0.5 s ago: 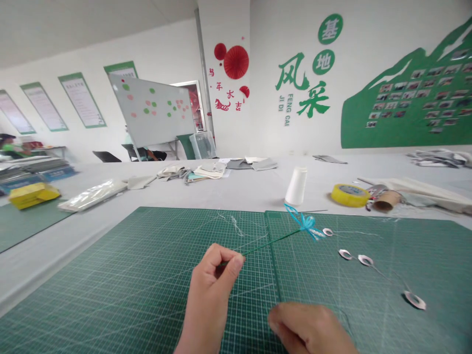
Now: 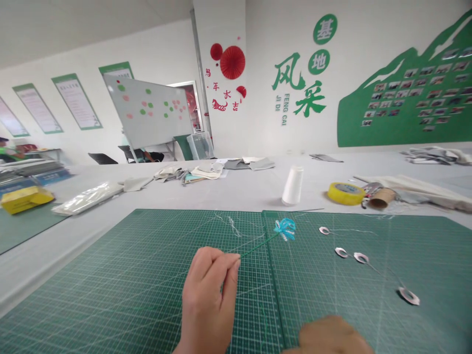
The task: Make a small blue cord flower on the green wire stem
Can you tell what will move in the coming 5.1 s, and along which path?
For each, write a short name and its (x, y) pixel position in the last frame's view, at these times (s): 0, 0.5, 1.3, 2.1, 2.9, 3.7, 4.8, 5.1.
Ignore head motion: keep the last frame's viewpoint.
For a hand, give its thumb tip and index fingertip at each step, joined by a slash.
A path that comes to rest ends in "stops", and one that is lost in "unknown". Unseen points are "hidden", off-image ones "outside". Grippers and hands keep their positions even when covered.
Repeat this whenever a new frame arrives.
blue cord flower on green wire stem: (276, 234) (291, 292) (348, 290) (317, 260) (301, 282) (356, 332) (291, 231) (320, 258)
left hand: (232, 262)/(244, 264) (240, 277)/(247, 294) (259, 270)/(258, 279) (257, 267)/(263, 273) (246, 271)/(257, 279) (253, 275)/(254, 291) (255, 265)/(249, 269) (269, 275)/(269, 285)

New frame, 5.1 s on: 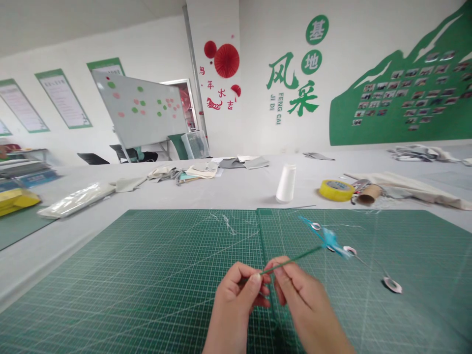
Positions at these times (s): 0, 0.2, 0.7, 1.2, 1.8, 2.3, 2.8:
blue cord flower on green wire stem: (310, 252) (313, 255) (316, 252) (310, 248) (304, 251) (300, 251) (303, 253)
left hand: (261, 270)/(261, 280) (262, 270)/(264, 282) (263, 272)/(269, 280) (268, 288)/(266, 305) (270, 280)/(270, 302) (264, 303)/(259, 310) (270, 291)/(268, 313)
right hand: (272, 265)/(266, 282) (273, 269)/(276, 296) (277, 268)/(290, 307) (276, 266)/(290, 304) (273, 271)/(289, 309) (269, 272)/(284, 309) (270, 276)/(280, 313)

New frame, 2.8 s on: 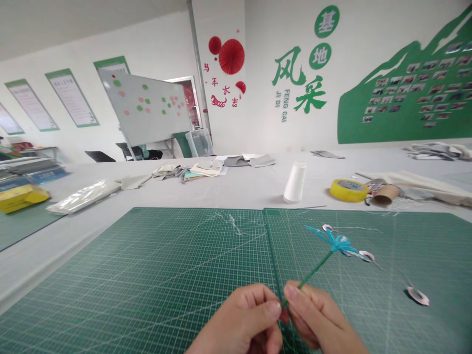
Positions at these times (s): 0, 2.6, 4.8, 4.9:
blue cord flower on green wire stem: (323, 262) (330, 353) (278, 343) (266, 349)
left hand: (287, 304)/(284, 327) (243, 314)/(247, 341) (237, 312)/(241, 340) (243, 318)/(248, 341)
right hand: (286, 286)/(296, 327) (379, 270)/(378, 267) (356, 262)/(349, 255) (336, 256)/(330, 256)

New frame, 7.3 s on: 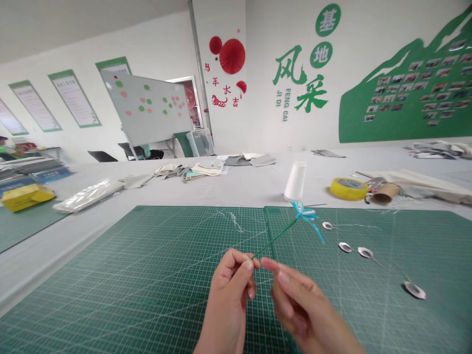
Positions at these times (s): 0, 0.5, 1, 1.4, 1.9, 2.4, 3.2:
blue cord flower on green wire stem: (289, 226) (298, 234) (295, 237) (293, 232) (279, 223) (293, 227) (314, 251)
left hand: (252, 259)/(249, 273) (260, 264)/(257, 277) (260, 265)/(255, 282) (257, 262)/(252, 279) (254, 260)/(247, 268) (255, 257)/(253, 270) (269, 276)/(271, 289)
right hand: (278, 268)/(261, 271) (266, 285)/(268, 312) (278, 272)/(269, 285) (276, 273)/(269, 281) (270, 276)/(264, 293) (296, 255)/(290, 243) (269, 270)/(269, 282)

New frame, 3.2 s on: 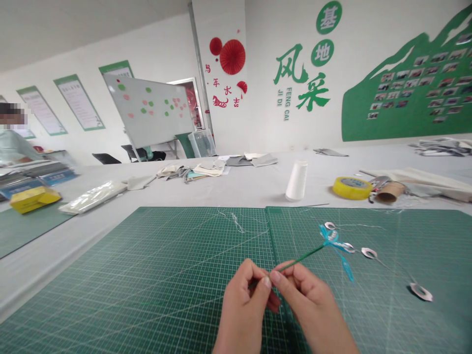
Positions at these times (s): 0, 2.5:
blue cord flower on green wire stem: (313, 252) (267, 307)
left hand: (268, 276)/(270, 290) (239, 281)/(236, 307)

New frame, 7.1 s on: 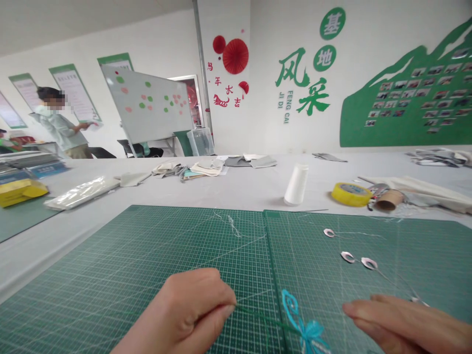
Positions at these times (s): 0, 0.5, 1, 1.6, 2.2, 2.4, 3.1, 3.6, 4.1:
blue cord flower on green wire stem: (291, 328) (275, 333) (318, 254) (322, 275) (324, 260) (282, 254) (254, 255) (251, 251) (289, 251)
left hand: (229, 298)/(230, 328) (237, 295)/(234, 315) (246, 271)/(234, 279) (257, 278)/(247, 291) (266, 286)/(268, 290) (266, 285)/(275, 283) (265, 296)/(257, 303) (260, 292)/(255, 294) (289, 317)/(279, 323)

